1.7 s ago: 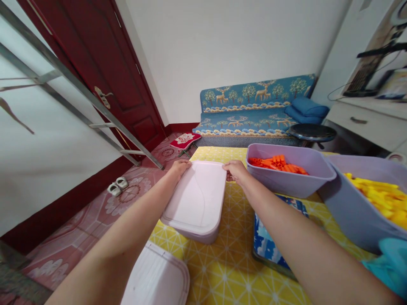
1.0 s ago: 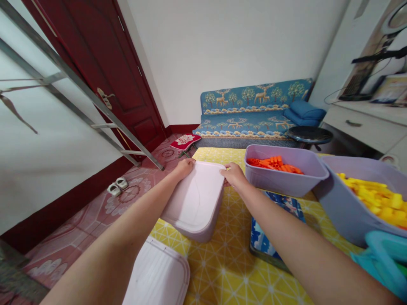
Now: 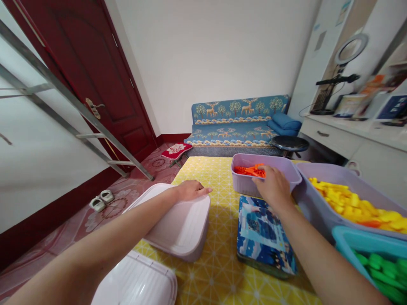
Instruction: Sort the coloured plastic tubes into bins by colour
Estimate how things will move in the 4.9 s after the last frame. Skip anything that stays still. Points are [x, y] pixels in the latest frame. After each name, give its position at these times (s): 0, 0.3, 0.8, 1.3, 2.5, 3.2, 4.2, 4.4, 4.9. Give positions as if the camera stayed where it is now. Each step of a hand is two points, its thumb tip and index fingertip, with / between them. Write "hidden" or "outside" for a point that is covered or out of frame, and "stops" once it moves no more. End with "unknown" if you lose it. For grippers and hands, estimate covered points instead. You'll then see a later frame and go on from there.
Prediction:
pale pink bin lid: [170, 217] [170, 217] [170, 217] [170, 217] [170, 217] [170, 217] [191, 190] [191, 188] [189, 185]
lavender bin of orange pieces: [264, 175] [264, 175] [264, 179] [260, 195] [265, 210] stops
pale pink bin lid: [137, 282] [137, 282] [137, 282] [137, 282] outside outside hidden hidden outside
blue patterned tin box: [264, 233] [264, 233] [265, 238] [270, 275] [273, 291] stops
left hand: [212, 189]/[199, 198] [211, 189]/[200, 198] [276, 229]/[265, 209] [276, 249]/[261, 220] [94, 293]/[94, 277] [104, 282]/[110, 256] [178, 227]/[182, 197] [184, 220]/[185, 194] [170, 179]/[172, 175]
right hand: [254, 178]/[257, 171] [259, 182]/[257, 181] [253, 185]/[251, 183] [251, 206]/[249, 207] outside outside unknown

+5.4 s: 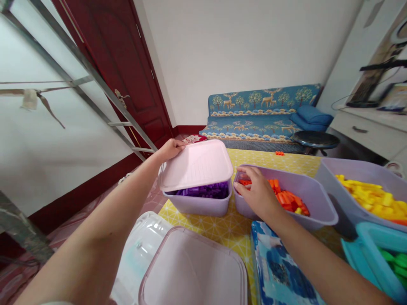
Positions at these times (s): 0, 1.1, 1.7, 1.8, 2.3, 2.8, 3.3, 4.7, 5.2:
lavender bin of purple pieces: [198, 197] [198, 197] [199, 201] [198, 200] [199, 195] [198, 194] [203, 186] [206, 187] [206, 187]
pale pink bin lid: [196, 165] [202, 181] [199, 181] [198, 179] [198, 177] [196, 177] [199, 171] [205, 174] [206, 171]
pale pink bin lid: [194, 274] [194, 274] [194, 274] [194, 274] [194, 274] [194, 274] [194, 274] [194, 274] [192, 287]
left hand: [188, 150]/[190, 150] [196, 165]/[198, 163] [184, 169]/[185, 166] [182, 169]/[183, 166] [176, 173]/[178, 165] [175, 173]/[173, 162] [180, 175]/[177, 165] [208, 169]/[205, 161] [205, 169]/[206, 166]
right hand: [237, 182]/[235, 170] [227, 202]/[227, 193] [223, 202]/[228, 196] [223, 199]/[227, 193] [222, 176]/[223, 170] [221, 179]/[226, 173] [217, 159]/[217, 155] [211, 163]/[216, 155] outside

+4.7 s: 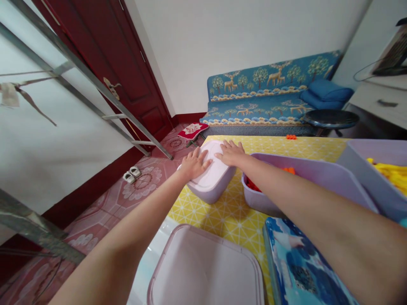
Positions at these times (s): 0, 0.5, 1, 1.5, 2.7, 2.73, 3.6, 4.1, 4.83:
lavender bin of orange pieces: [304, 188] [304, 188] [304, 188] hidden [310, 198] [311, 198] [303, 199] stops
pale pink bin lid: [207, 273] [202, 286] [193, 285] [322, 195] [301, 172] [301, 172] [295, 179] [296, 182] [297, 182]
left hand: [212, 161]/[208, 151] [209, 161]/[209, 157] [217, 174]/[216, 174] [218, 172]/[217, 170] [250, 175]/[249, 184] [250, 174]/[249, 185] [249, 180]/[248, 176] [246, 179]/[249, 181] [246, 178]/[246, 176]
right hand: [215, 153]/[220, 144] outside outside outside [351, 161]/[345, 164] [350, 161]/[344, 164] [342, 162]/[337, 168] [341, 167]/[335, 172] [340, 168]/[326, 157]

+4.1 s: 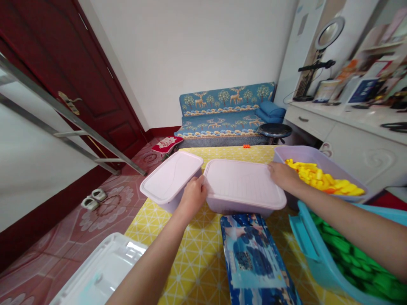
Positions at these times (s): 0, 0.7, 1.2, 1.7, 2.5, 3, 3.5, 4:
clear lid with teal handle: [99, 276] [99, 276] [99, 276] [99, 276] [99, 276] [99, 276] [111, 283] [120, 289]
left hand: [203, 186]/[206, 187] [202, 185]/[205, 183] [203, 186]/[205, 183] [201, 182]/[201, 182] [313, 264]/[303, 225] outside/[295, 289] [116, 295]/[127, 277] [128, 296]/[138, 276]
right hand: [269, 167]/[268, 172] [269, 169]/[262, 161] [255, 171]/[260, 164] [255, 172]/[260, 161] [399, 195]/[393, 186] unknown

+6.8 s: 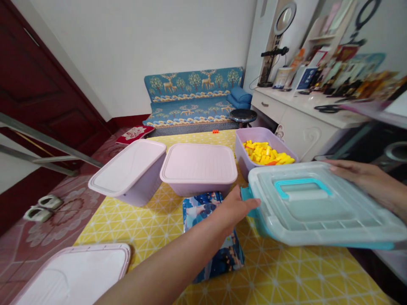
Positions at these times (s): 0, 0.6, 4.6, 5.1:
clear lid with teal handle: [315, 201] [318, 221] [277, 266] [277, 266]
teal bin of green pieces: [312, 225] [314, 244] [293, 254] [293, 254]
pale pink bin lid: [76, 277] [76, 277] outside [201, 196]
left hand: [265, 200]/[257, 189] [273, 216]/[260, 206] unknown

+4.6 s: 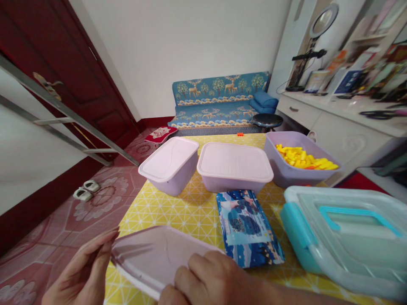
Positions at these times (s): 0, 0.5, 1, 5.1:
pale pink bin lid: [167, 258] [252, 185] [311, 149] [303, 155]
right hand: [166, 296]/[171, 303] [329, 163]/[321, 153] [352, 160]/[354, 153] unknown

